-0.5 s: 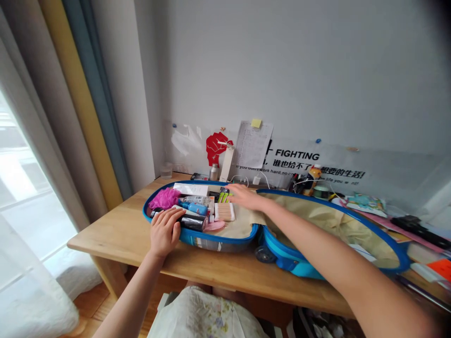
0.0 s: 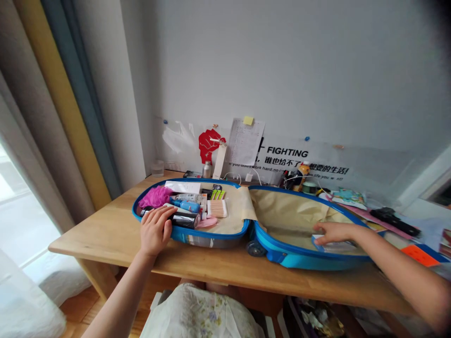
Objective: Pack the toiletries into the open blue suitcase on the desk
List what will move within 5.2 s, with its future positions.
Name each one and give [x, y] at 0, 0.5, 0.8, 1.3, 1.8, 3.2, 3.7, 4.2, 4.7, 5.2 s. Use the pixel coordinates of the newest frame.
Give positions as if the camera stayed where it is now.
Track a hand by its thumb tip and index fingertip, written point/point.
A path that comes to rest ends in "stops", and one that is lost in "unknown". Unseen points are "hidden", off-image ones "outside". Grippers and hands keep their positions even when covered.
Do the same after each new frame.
blue suitcase: [250, 219] [250, 219] [250, 219] [250, 219] [250, 219] [249, 220] [226, 216] [194, 212] [192, 213] [189, 211]
white and blue box: [330, 243] [324, 240] [308, 214] [216, 201] [209, 207] [160, 199] stops
left hand: [169, 219]/[176, 210] [169, 219]/[176, 209] [169, 219]/[177, 210] [169, 219]/[176, 209] [169, 218]/[177, 209] [224, 237]/[227, 233] [195, 232]/[197, 227] [156, 224]/[160, 221] [156, 211]/[158, 213] [165, 199]/[157, 194]
right hand: [315, 239]/[311, 233] [317, 244]/[315, 227] [306, 217]/[300, 199] [216, 214]/[207, 188] [209, 222]/[200, 193] [320, 258]/[320, 254] [289, 253]/[289, 250] [247, 242]/[248, 244] [300, 243]/[293, 226] [302, 239]/[290, 226]

